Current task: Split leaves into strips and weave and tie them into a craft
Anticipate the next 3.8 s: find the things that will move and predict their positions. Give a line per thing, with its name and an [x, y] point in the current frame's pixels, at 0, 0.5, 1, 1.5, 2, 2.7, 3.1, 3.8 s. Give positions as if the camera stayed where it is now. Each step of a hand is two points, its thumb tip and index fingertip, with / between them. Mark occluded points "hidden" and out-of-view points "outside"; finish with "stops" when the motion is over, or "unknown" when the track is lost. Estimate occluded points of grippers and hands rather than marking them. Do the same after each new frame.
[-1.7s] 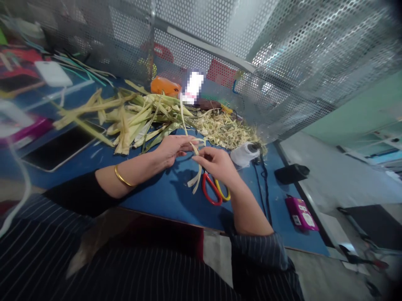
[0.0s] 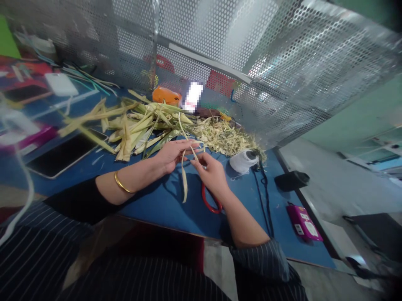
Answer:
pale green leaf strip: [192, 148] [190, 147] [191, 149] [199, 166] [189, 152] [188, 150] [194, 149] [194, 153]
left hand: [193, 143]/[195, 141] [192, 143]/[194, 139] [196, 148]/[199, 146] [208, 169]/[208, 174] [192, 149]/[196, 149] [191, 146]/[196, 144] [193, 145]/[198, 147] [200, 153]/[202, 150]
right hand: [192, 159]/[195, 163] [194, 162]/[195, 166] [185, 170]/[181, 166] [204, 152]/[202, 155] [188, 171]/[186, 170] [188, 166]/[182, 155] [200, 158]/[196, 156] [197, 159]/[194, 158]

